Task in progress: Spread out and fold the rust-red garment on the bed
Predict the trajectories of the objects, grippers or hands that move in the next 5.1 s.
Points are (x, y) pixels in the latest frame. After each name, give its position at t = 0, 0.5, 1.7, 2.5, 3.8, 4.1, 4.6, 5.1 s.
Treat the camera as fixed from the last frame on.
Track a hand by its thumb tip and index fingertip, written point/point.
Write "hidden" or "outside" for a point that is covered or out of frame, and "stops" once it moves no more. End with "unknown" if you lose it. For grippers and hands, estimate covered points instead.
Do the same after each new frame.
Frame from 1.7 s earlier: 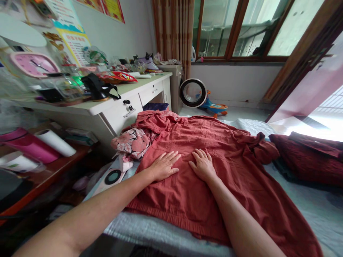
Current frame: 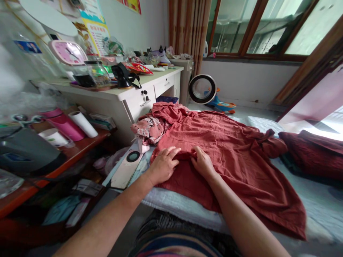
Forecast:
left hand: (174, 165)/(179, 165) (164, 156)/(173, 155) (160, 163)/(167, 159) (150, 164)/(160, 159) (171, 173)/(178, 168) (178, 165)/(182, 160) (184, 164)/(186, 152) (238, 205)/(245, 189)
right hand: (193, 157)/(190, 151) (179, 166)/(175, 164) (179, 166)/(178, 165) (183, 169)/(180, 166) (206, 189)/(198, 178) (232, 193)/(226, 176) (261, 203)/(251, 178) (284, 209)/(272, 191)

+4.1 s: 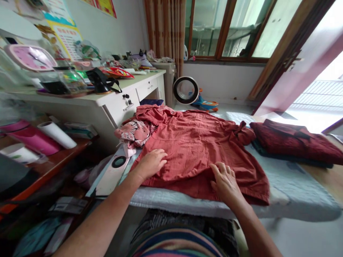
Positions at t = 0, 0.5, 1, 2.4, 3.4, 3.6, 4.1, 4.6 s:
left hand: (165, 162)/(169, 157) (172, 161)/(172, 150) (219, 188)/(224, 173) (236, 183)/(234, 183) (200, 173)/(211, 168) (200, 173)/(210, 166) (192, 178)/(205, 172) (186, 192)/(188, 192)
right hand: (215, 180)/(209, 166) (238, 184)/(230, 164) (255, 184)/(245, 172) (253, 182)/(241, 172) (268, 193)/(259, 180) (265, 193)/(256, 181) (275, 197)/(263, 187) (278, 205)/(265, 198)

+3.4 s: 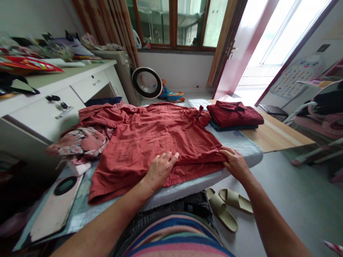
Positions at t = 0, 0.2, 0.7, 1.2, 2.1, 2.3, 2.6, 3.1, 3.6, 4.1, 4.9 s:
left hand: (169, 163)/(178, 155) (169, 164)/(177, 154) (161, 171)/(172, 161) (157, 186)/(160, 186) (160, 186)/(169, 181) (161, 185)/(169, 181) (144, 179)/(154, 171) (84, 196)/(100, 192) (143, 176)/(148, 170) (131, 164)/(133, 157) (153, 150)/(151, 143)
right hand: (223, 160)/(217, 152) (221, 161)/(214, 154) (227, 160)/(219, 156) (230, 166)/(222, 164) (225, 164)/(220, 156) (185, 163)/(182, 156) (171, 167)/(171, 156) (172, 167)/(171, 156) (172, 167)/(171, 156) (167, 153)/(166, 149) (182, 136)/(183, 130)

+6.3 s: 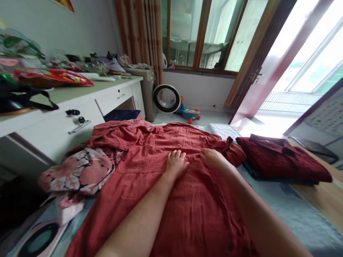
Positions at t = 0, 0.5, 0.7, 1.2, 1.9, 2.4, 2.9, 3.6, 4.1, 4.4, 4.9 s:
left hand: (188, 163)/(185, 154) (187, 156)/(182, 149) (186, 159)/(182, 149) (186, 159)/(183, 152) (186, 159)/(183, 152) (186, 160)/(182, 153) (187, 160)/(183, 148) (181, 155)/(182, 150) (181, 156)/(182, 150) (182, 167)/(184, 167) outside
right hand: (201, 155)/(200, 156) (192, 145)/(192, 143) (197, 146)/(196, 143) (206, 135)/(206, 135) (204, 133)/(205, 133) unknown

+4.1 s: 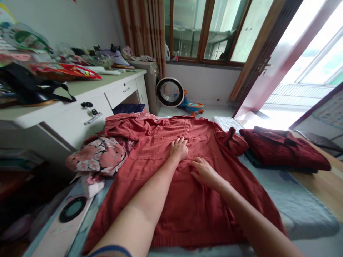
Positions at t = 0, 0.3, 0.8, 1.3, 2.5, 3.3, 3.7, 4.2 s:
rust-red shirt: (182, 161) (184, 160) (184, 166) (186, 172) (187, 171) (188, 169) (187, 169) (184, 169)
left hand: (186, 146)/(187, 141) (187, 156)/(189, 156) (186, 252)/(189, 227) (186, 242)/(191, 235) (187, 234)/(188, 231) (186, 239)/(191, 240) (182, 241)/(189, 243) (194, 237)/(195, 235)
right hand: (194, 171)/(189, 165) (196, 192)/(188, 180) (199, 201)/(194, 197) (200, 222)/(196, 220) (193, 239)/(189, 241) (202, 240)/(200, 235) (208, 238)/(201, 243) (217, 218)/(212, 218)

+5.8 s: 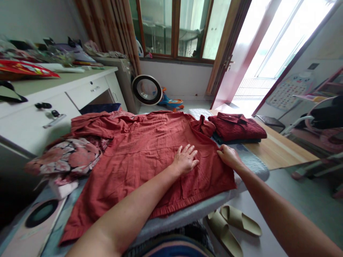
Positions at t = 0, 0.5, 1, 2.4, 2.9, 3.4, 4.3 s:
left hand: (198, 162)/(196, 153) (203, 167)/(199, 153) (199, 158)/(196, 150) (173, 143)/(170, 137) stops
right hand: (218, 151)/(219, 153) (222, 161)/(224, 157) (222, 155)/(223, 148) (206, 118)/(205, 115) (235, 114)/(234, 110) (229, 115)/(226, 113) (200, 126)/(200, 122)

